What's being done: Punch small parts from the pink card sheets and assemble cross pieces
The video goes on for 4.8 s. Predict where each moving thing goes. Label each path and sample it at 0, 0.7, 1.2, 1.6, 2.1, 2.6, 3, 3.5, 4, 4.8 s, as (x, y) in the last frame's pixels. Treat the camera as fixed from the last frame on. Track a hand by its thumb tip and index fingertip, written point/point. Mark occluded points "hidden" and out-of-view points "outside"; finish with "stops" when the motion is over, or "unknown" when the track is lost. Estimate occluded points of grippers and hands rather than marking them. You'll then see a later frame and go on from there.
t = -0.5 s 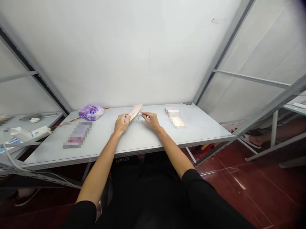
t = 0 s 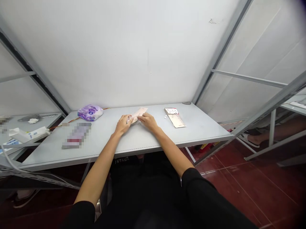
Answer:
pink card pack with teal header: (138, 115) (126, 111) (121, 115) (119, 114) (119, 114) (119, 114) (119, 114) (119, 114) hidden hidden
pink card pack with dark header: (175, 118) (175, 118) (176, 118) (148, 112) (136, 115) (131, 112) (131, 113) (139, 118) (127, 110) (120, 114)
left hand: (132, 118)/(132, 116) (126, 117)/(122, 113) (122, 121)/(119, 117) (131, 119)/(129, 114) (131, 119)/(132, 116) (127, 116)/(127, 114) (126, 116)/(126, 114) (133, 119)/(134, 118) (124, 115)/(123, 113) (122, 120)/(120, 119)
right hand: (139, 118)/(137, 119) (162, 108)/(167, 106) (168, 109)/(170, 107) (144, 114)/(144, 114) (145, 115)/(143, 114) (143, 121)/(142, 121) (145, 116)/(144, 117) (140, 117)/(139, 119) (160, 109)/(163, 106) (169, 111)/(172, 109)

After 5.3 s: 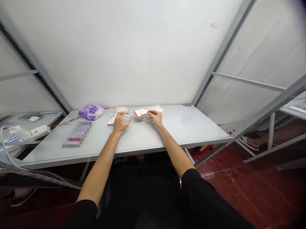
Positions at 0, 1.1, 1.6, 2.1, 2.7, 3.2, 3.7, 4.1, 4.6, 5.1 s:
pink card pack with red header: (148, 112) (133, 112) (139, 116) (122, 107) (117, 116) (117, 116) (117, 116) (118, 115) (139, 113) (140, 114)
left hand: (130, 118)/(129, 114) (129, 116)/(130, 114) (134, 120)/(135, 118) (122, 115)/(121, 112) (141, 129)/(140, 120) (142, 131)/(140, 121) (137, 122)/(137, 121) (120, 118)/(114, 116) (134, 119)/(132, 116) (137, 122)/(135, 116)
right hand: (148, 112)/(148, 112) (145, 117)/(144, 118) (140, 118)/(138, 118) (145, 116)/(143, 116) (138, 125)/(142, 116) (138, 126)/(142, 117) (139, 124)/(142, 117) (142, 120)/(142, 118) (141, 116)/(141, 116) (145, 116)/(144, 114)

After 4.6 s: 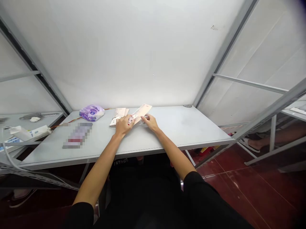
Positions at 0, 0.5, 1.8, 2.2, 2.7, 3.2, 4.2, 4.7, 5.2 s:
pink card pack with teal header: hidden hidden hidden hidden (120, 115) (120, 115) (122, 115) (124, 116) (138, 115)
pink card pack with dark header: (119, 114) (119, 114) (120, 115) (120, 115) (136, 114) (138, 114) (150, 110) (175, 119) (175, 119)
pink card pack with red header: (140, 114) (141, 115) (167, 111) (173, 121) stops
left hand: (134, 120)/(133, 117) (138, 123)/(136, 117) (122, 121)/(116, 116) (123, 119)/(117, 116) (131, 118)/(130, 115) (134, 120)/(133, 115) (127, 118)/(124, 114) (120, 120)/(120, 117) (130, 120)/(133, 114)
right hand: (142, 117)/(142, 117) (146, 117)/(145, 115) (164, 110)/(161, 111) (152, 113)/(150, 114) (145, 115)/(144, 117) (151, 116)/(150, 112) (150, 110)/(152, 114) (160, 109)/(159, 111) (141, 116)/(144, 111)

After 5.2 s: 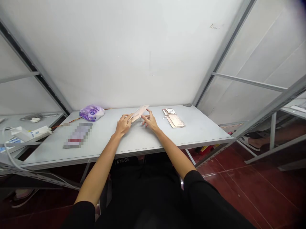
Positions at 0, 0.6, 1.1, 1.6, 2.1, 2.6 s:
pink card pack with teal header: (137, 114) (141, 115) (141, 115) (128, 111) (129, 112) (154, 108)
left hand: (130, 119)/(133, 114) (136, 122)/(136, 117) (135, 120)/(135, 117) (127, 116)/(124, 114) (128, 116)/(125, 114) (132, 118)/(131, 114)
right hand: (141, 116)/(144, 110) (142, 115)/(146, 111) (143, 117)/(146, 112) (148, 114)/(148, 115) (142, 116)/(144, 118) (155, 108)/(154, 111)

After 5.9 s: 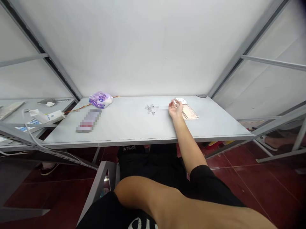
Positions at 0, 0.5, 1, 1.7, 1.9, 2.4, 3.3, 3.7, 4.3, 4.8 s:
pink card pack with teal header: (186, 110) (186, 110) (186, 110) (186, 110) (186, 110) (191, 110) (176, 97) (145, 103) (141, 105) (139, 103)
right hand: (177, 101)/(177, 100) (187, 102)/(184, 99) (189, 104)/(184, 100) (186, 105)/(183, 100) (188, 105)/(186, 99) (185, 105)/(184, 101) (179, 97)/(179, 96) (145, 99)/(145, 101) (153, 114)/(152, 109) (154, 111)/(152, 111)

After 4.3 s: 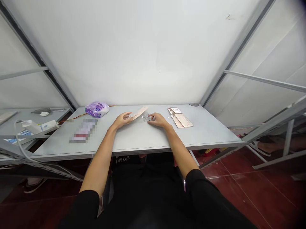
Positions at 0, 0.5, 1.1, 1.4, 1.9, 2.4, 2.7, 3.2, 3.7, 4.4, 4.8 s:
pink card pack with teal header: (136, 114) (135, 113) (136, 114) (139, 115) (135, 110) (130, 108) (124, 113) (120, 114) stops
pink card pack with dark header: (181, 118) (181, 118) (181, 118) (181, 118) (181, 118) (176, 114) (172, 111) (146, 114) (139, 111) stops
thin clear stick part: hidden (147, 117) (153, 108) hidden hidden hidden hidden hidden hidden hidden hidden
left hand: (133, 119)/(132, 113) (131, 116)/(131, 114) (131, 115)/(131, 115) (133, 116)/(134, 116) (129, 112)/(130, 113) (126, 112)/(126, 111) (125, 117)/(123, 114) (142, 120)/(142, 114) (129, 112)/(133, 112) (132, 115)/(133, 113) (132, 115)/(133, 113)
right hand: (148, 122)/(147, 118) (149, 120)/(147, 120) (155, 109)/(152, 109) (142, 116)/(140, 116) (162, 107)/(164, 104) unknown

